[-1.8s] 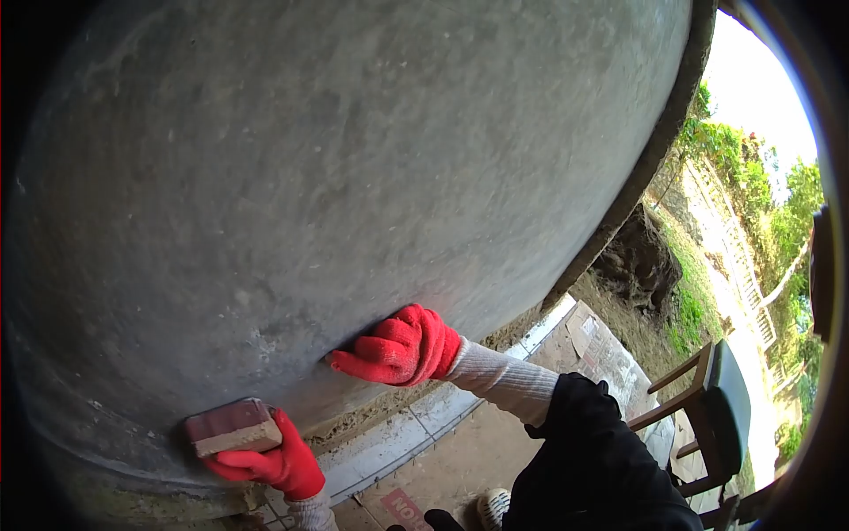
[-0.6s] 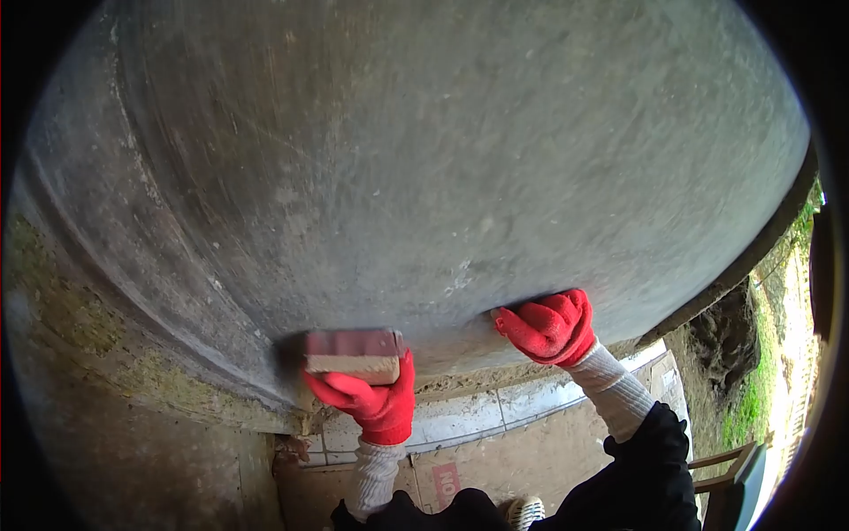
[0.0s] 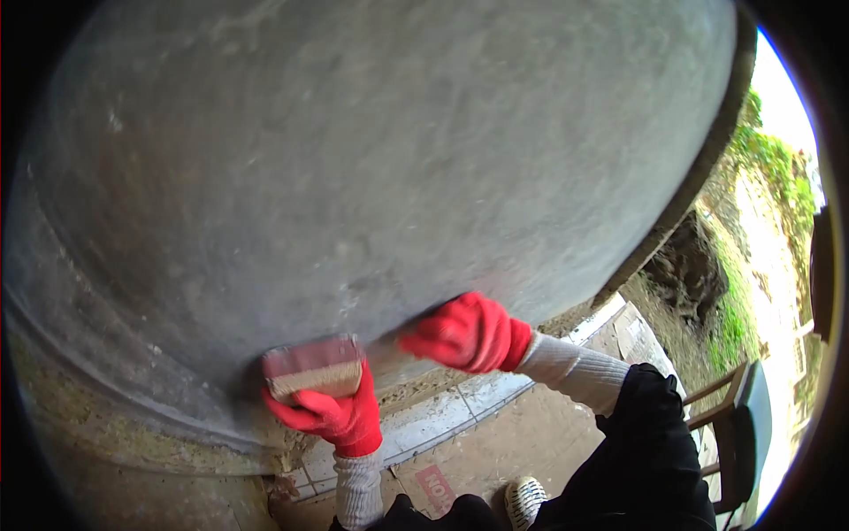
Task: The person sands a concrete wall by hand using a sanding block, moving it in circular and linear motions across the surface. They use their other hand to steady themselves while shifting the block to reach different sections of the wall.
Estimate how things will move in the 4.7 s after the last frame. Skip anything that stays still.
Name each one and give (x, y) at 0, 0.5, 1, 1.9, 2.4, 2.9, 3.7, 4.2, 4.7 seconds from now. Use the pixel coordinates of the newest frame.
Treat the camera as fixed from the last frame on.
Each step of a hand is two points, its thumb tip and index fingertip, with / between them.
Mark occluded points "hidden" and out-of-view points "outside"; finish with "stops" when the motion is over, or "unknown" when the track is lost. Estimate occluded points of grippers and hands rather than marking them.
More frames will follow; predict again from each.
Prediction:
wooden sanding block with maroon sandpaper: (313, 370) (410, 365) (465, 332) (613, 277) (604, 277) (591, 289) stops
left hand: (335, 367)/(265, 385) (412, 366)/(389, 366) (486, 343)/(470, 333) (580, 314)/(584, 285) (489, 287)/(503, 262) (491, 289)/(500, 265) (492, 297)/(497, 281) (510, 298)/(511, 286) (472, 292)/(485, 283)
right hand: (435, 344)/(401, 340) (564, 407)/(541, 397) (509, 423)/(505, 377) (610, 267)/(620, 275) (583, 277)/(616, 275) (572, 289)/(605, 287) (584, 281)/(604, 291) (572, 284)/(601, 292) (585, 280)/(604, 290)

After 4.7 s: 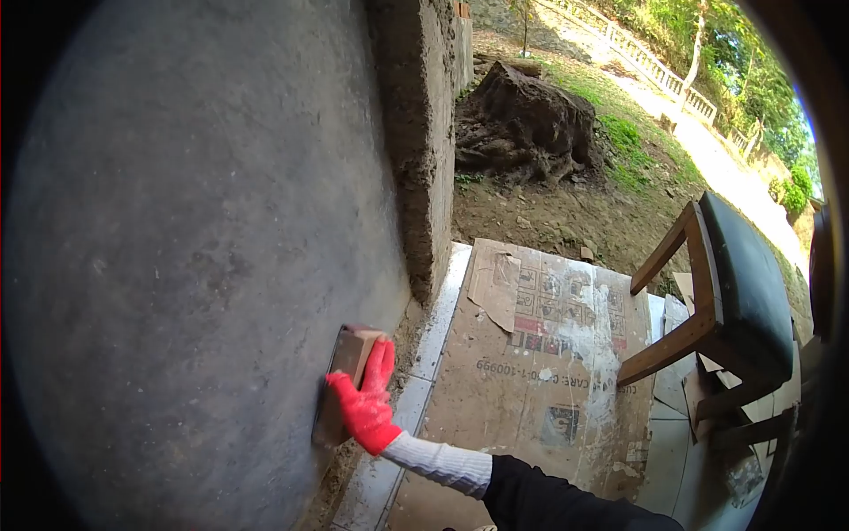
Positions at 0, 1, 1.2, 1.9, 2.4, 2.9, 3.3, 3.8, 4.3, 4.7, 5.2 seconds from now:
wooden sanding block with maroon sandpaper: (348, 378) (374, 333) (344, 380) (382, 325) (390, 326) (380, 331) (385, 323) (367, 339) (344, 382) (362, 347) (293, 458)
left hand: outside outside outside outside outside outside outside outside/(198, 529) outside outside outside/(214, 526)
right hand: (331, 370)/(385, 334) (373, 306)/(410, 295) (336, 363)/(378, 325) (387, 294)/(414, 291) (396, 284)/(418, 287) (385, 302)/(412, 296) (391, 290)/(416, 288) (363, 318)/(408, 292) (338, 362)/(378, 331) (368, 319)/(396, 305) (293, 473)/(285, 467)

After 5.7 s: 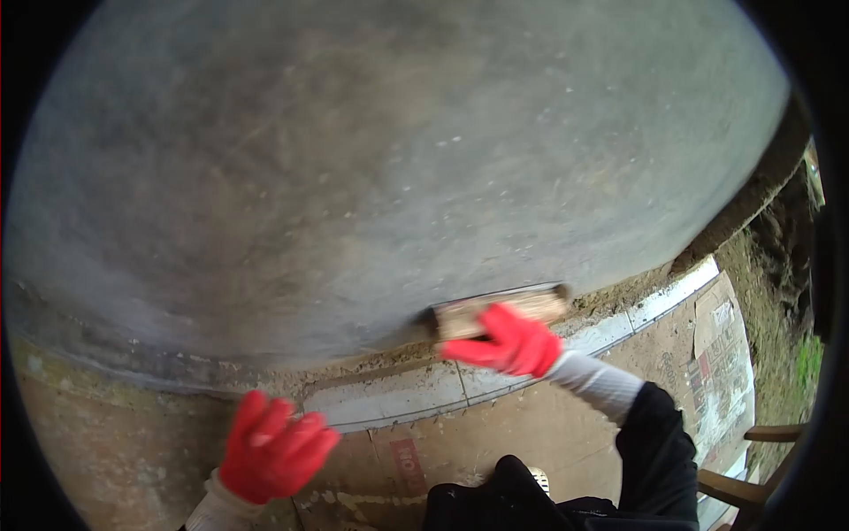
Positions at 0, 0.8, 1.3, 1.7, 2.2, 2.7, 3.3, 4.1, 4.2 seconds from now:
wooden sanding block with maroon sandpaper: (499, 313) (553, 303) (512, 314) (453, 327) (447, 327) (448, 328) (340, 349) (449, 326) (377, 341)
left hand: (302, 432)/(310, 421) (321, 473)/(313, 452) (334, 460)/(322, 441) (316, 440)/(300, 422) (303, 438)/(292, 419) (270, 443)/(260, 425) (282, 450)/(276, 432) (282, 450)/(272, 433) (292, 451)/(283, 433)
right hand: (465, 343)/(440, 341) (536, 327)/(511, 330) (500, 337)/(468, 338) (444, 348)/(419, 349) (441, 348)/(414, 351) (443, 347)/(414, 350) (341, 363)/(308, 366) (440, 343)/(415, 345) (379, 357)/(344, 362)

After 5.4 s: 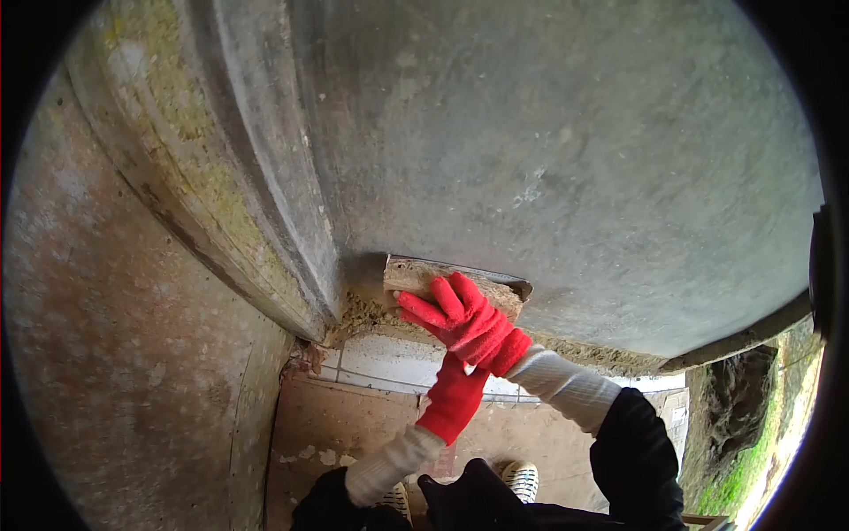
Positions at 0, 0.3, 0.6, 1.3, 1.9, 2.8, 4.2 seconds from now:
wooden sanding block with maroon sandpaper: (455, 289) (459, 285) (374, 253) (414, 235) (392, 264) (382, 281) (462, 289)
left hand: (488, 361)/(471, 339) (503, 339)/(470, 324) (441, 268)/(357, 278) (426, 259)/(370, 237) (416, 283)/(358, 266) (415, 291)/(363, 282) (466, 308)/(451, 300)
right hand: (424, 308)/(401, 293) (438, 313)/(405, 298) (534, 347)/(519, 328) (594, 294)/(591, 273) (588, 257)/(589, 241) stops

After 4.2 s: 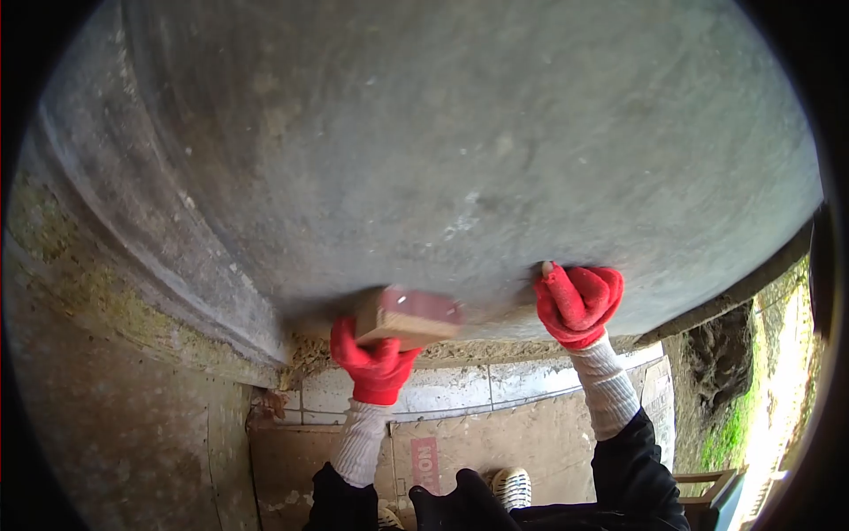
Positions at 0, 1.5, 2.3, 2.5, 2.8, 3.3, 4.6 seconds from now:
wooden sanding block with maroon sandpaper: (407, 320) (594, 318) (632, 324) (663, 324) (662, 320) (654, 329) (672, 313)
left hand: (416, 336)/(395, 340) (594, 340)/(623, 324) (569, 350)/(592, 345) (552, 305)/(576, 291) (535, 294)/(559, 275) (510, 284)/(541, 267) (569, 301)/(579, 289)
right hand: (545, 268)/(542, 259) (596, 340)/(585, 336) (638, 312)/(645, 336) (680, 314)/(670, 331) (663, 309)/(676, 327) (675, 320)/(663, 331) (658, 305)/(687, 316)

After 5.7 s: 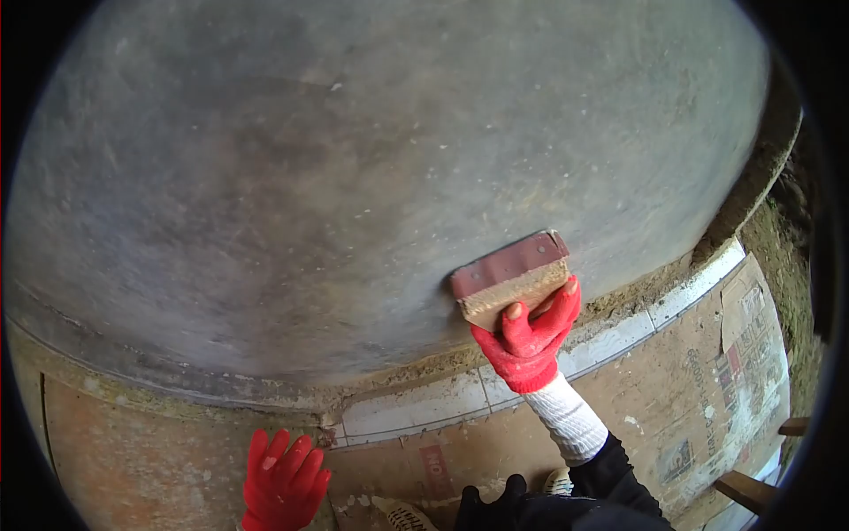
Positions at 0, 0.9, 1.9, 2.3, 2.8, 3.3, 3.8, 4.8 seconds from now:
wooden sanding block with maroon sandpaper: (512, 280) (403, 331) (356, 339) (374, 340) (355, 367) (314, 368) (264, 367) (379, 364)
left hand: (322, 473)/(314, 456) (432, 407)/(395, 385) (405, 326)/(317, 365) (407, 333)/(331, 360) (393, 350)/(322, 373) (350, 359)/(287, 383) (301, 360)/(243, 383) (360, 363)/(333, 372)
right hand: (483, 309)/(519, 303) (400, 358)/(388, 357) (484, 352)/(466, 323) (480, 341)/(457, 315) (483, 342)/(462, 315) (481, 355)/(461, 332) (474, 354)/(454, 331) (458, 370)/(443, 351)

